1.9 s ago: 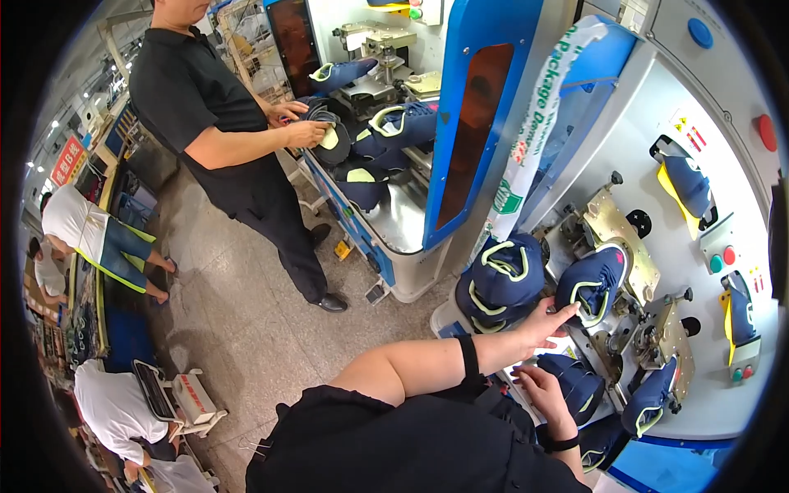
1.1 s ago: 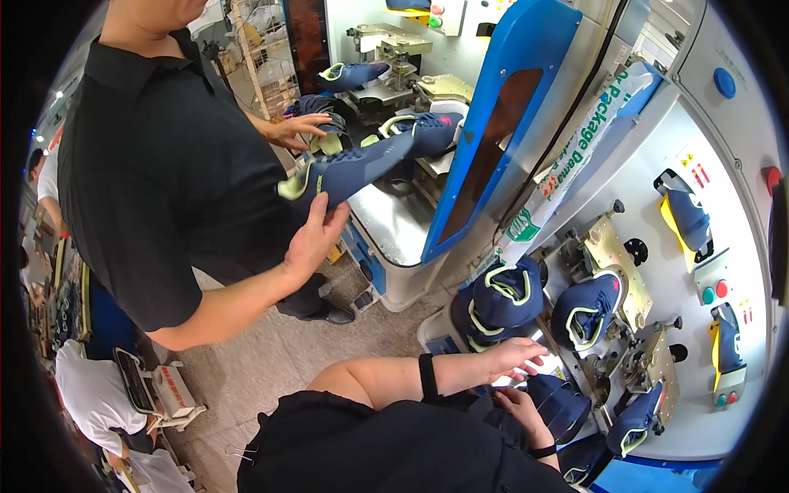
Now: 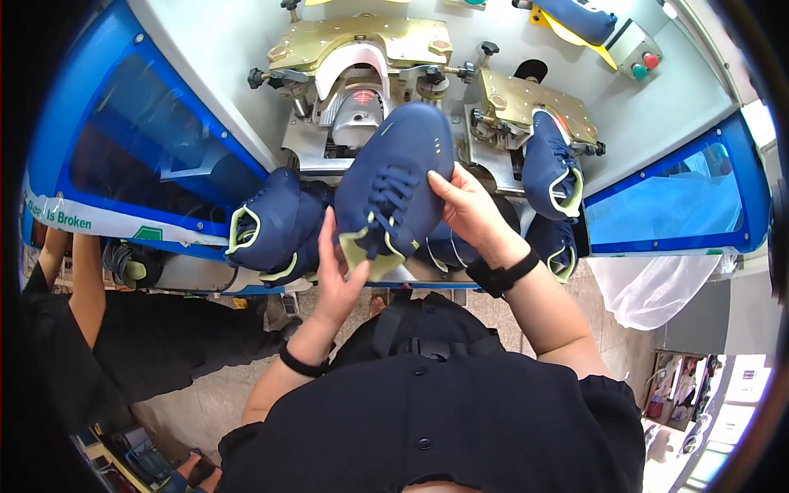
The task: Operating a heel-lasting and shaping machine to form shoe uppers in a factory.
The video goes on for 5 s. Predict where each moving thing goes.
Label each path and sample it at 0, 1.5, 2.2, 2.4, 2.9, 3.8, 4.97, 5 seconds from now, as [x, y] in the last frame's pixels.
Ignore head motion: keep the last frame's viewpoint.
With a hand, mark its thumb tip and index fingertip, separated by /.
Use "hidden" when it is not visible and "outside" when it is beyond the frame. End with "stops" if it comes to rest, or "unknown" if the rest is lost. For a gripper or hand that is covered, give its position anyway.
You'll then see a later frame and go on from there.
navy shoe upper with lime lining: [392, 185] [580, 242] [557, 245] stops
navy shoe upper with lime lining: outside outside outside outside outside [359, 136] [348, 134] [348, 134]
left hand: [366, 263]/[331, 208] [574, 283]/[587, 270] [555, 274]/[552, 267] [488, 254]/[488, 249] [408, 232]/[406, 233] [341, 183]/[354, 180] [333, 182]/[349, 180] [333, 183]/[349, 181]
right hand: [434, 173]/[417, 164] [582, 292]/[555, 283] [627, 170]/[630, 168] [605, 116]/[603, 136] outside [351, 193]/[364, 180] [325, 178]/[341, 135] [324, 177]/[341, 133]

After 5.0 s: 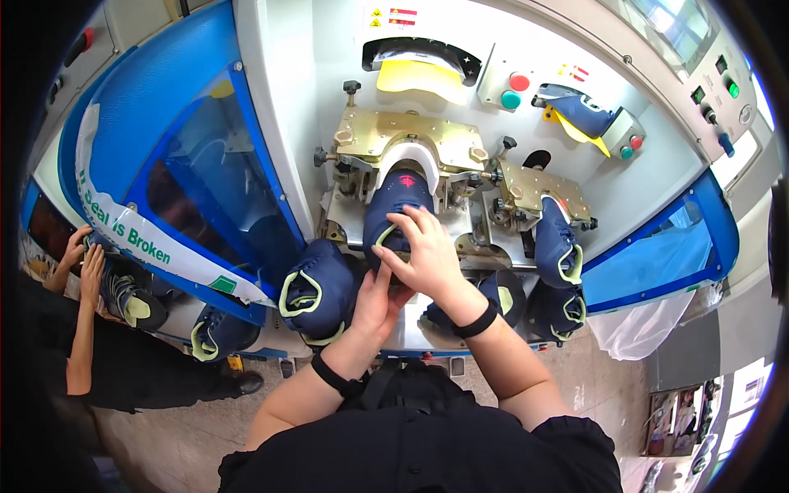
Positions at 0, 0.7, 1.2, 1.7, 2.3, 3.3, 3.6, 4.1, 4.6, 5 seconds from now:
navy shoe upper with lime lining: [557, 245] [557, 245] [557, 245] [557, 245] [557, 245] [557, 245] [557, 245] [557, 245] [575, 249] [602, 306]
navy shoe upper with lime lining: [496, 302] [496, 302] [483, 302] [522, 283] [438, 123] [428, 62] stops
left hand: [383, 257]/[392, 256] [377, 267]/[390, 269] [371, 278]/[397, 286] [490, 319]/[504, 332] [365, 234]/[406, 214] [449, 297]/[467, 307] [469, 290]/[477, 300] [547, 262]/[531, 263] [550, 272]/[553, 278] [552, 318]/[547, 313]
right hand: [380, 252]/[397, 214] [375, 251]/[397, 210] [508, 279]/[508, 282] [569, 311]/[544, 287] [477, 216]/[494, 193] [523, 208]/[524, 210] [595, 324]/[583, 327] [525, 351]/[527, 341] [586, 304]/[607, 276] [588, 345]/[600, 335]

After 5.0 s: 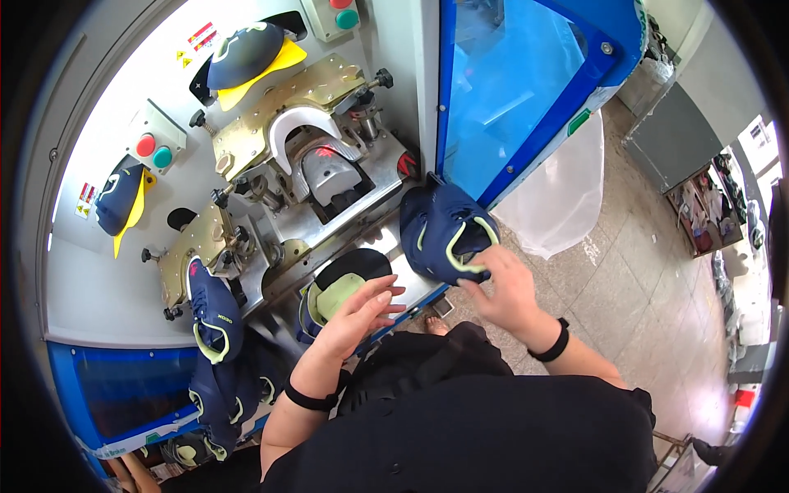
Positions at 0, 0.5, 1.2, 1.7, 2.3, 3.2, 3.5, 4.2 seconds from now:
navy shoe upper with lime lining: [449, 230] [434, 231] [427, 231] [411, 260] stops
navy shoe upper with lime lining: [244, 54] [244, 54] [244, 54] [239, 59] [342, 214] [333, 192] stops
left hand: [382, 293]/[392, 277] [401, 272]/[403, 275] [398, 271]/[407, 274] [309, 309]/[336, 305] [342, 290]/[347, 270] [346, 224]/[352, 222] [347, 224]/[352, 222] [350, 230]/[363, 236]
right hand: [467, 286]/[476, 267] [455, 255]/[468, 240] [460, 261]/[462, 224] [244, 58]/[246, 25] [361, 296]/[377, 283] [329, 214]/[323, 188] [333, 212]/[326, 190] [331, 219]/[326, 179]

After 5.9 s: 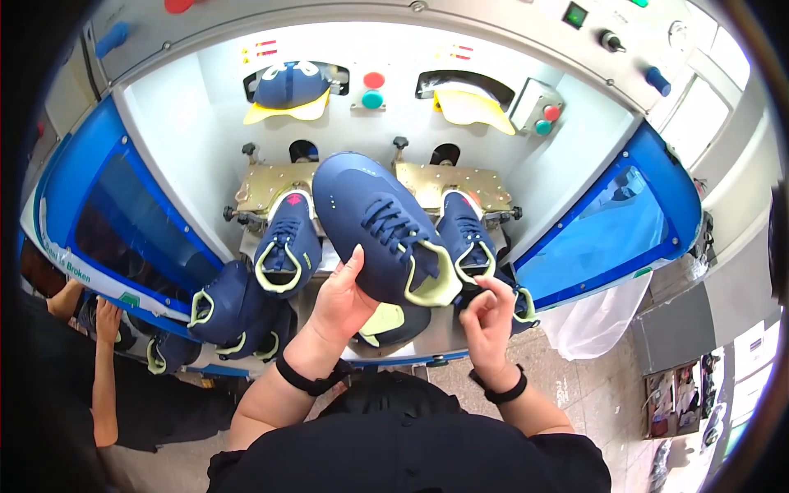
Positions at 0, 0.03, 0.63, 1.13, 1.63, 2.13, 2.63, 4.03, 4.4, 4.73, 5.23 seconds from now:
navy shoe upper with lime lining: [287, 245] [287, 245] [287, 245] [287, 245] [287, 245] [287, 245] [287, 245] [310, 248] [424, 320] [527, 307] [503, 298]
navy shoe upper with lime lining: [382, 230] [387, 233] [476, 107] [467, 93] stops
left hand: [353, 249]/[383, 237] [355, 245]/[385, 235] [337, 271]/[367, 270] [301, 290]/[328, 287] [334, 299]/[348, 303] [270, 302]/[283, 301] [275, 280]/[290, 285] [323, 315]/[320, 289] [395, 312]/[396, 288] [455, 297]/[465, 287] [443, 306]/[448, 308]
right hand: [454, 311]/[465, 285] [454, 318]/[472, 288] [493, 117]/[509, 101] [509, 145]/[511, 139] [444, 218]/[445, 228] [305, 321]/[298, 296] [329, 356]/[326, 352] [326, 339]/[324, 311] [434, 378]/[442, 365] [508, 376]/[523, 374] [526, 311]/[542, 301]

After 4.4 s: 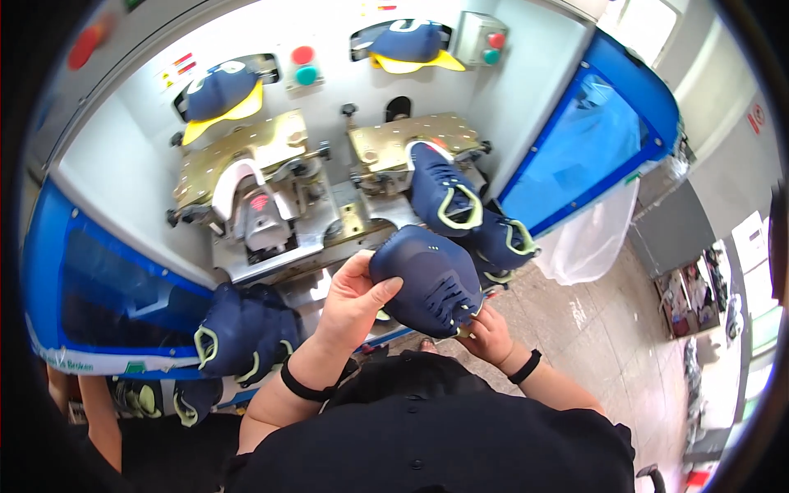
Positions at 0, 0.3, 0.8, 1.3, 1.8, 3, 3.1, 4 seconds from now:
navy shoe upper with lime lining: [427, 280] [525, 238] [498, 236] [516, 235] stops
navy shoe upper with lime lining: [221, 90] [221, 90] [221, 90] [221, 90] [213, 116] [257, 237] [258, 238] [265, 240]
left hand: [395, 282]/[389, 256] [452, 248]/[459, 234] [442, 260]/[447, 260] [326, 277]/[332, 279] [275, 296]/[287, 290] [259, 284]/[275, 273] [259, 284]/[276, 274] [264, 294]/[283, 287]
right hand: [454, 334]/[457, 319] [526, 313]/[541, 307] [526, 243]/[538, 229] [354, 208]/[351, 202] [206, 138]/[221, 114] [254, 283]/[246, 243] [254, 285]/[247, 243] [252, 270]/[264, 223]

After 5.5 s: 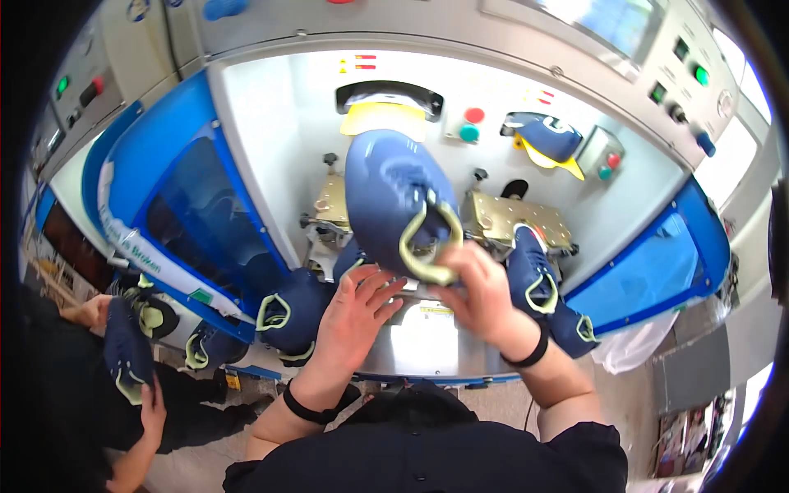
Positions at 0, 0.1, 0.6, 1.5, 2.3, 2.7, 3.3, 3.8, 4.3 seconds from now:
navy shoe upper with lime lining: [399, 203] [378, 144] [380, 103] stops
stack of navy shoe uppers: [213, 346] [213, 346] [213, 346] [213, 346] [213, 346] [220, 337] [207, 365] [192, 418] [282, 322]
left hand: [349, 282]/[378, 269] [327, 299]/[355, 296] [332, 323]/[345, 322] [299, 370]/[312, 368] [183, 361]/[195, 357] [190, 330]/[202, 338] [214, 387]/[211, 374] [185, 411]/[193, 391] [218, 321]/[237, 297]
right hand: [429, 289]/[441, 266] [403, 200]/[419, 177] [445, 133]/[463, 112] [440, 155]/[464, 132] [212, 389]/[199, 359] [220, 378]/[219, 346] [242, 396]/[234, 385] [289, 439]/[278, 436] [312, 422]/[311, 395]

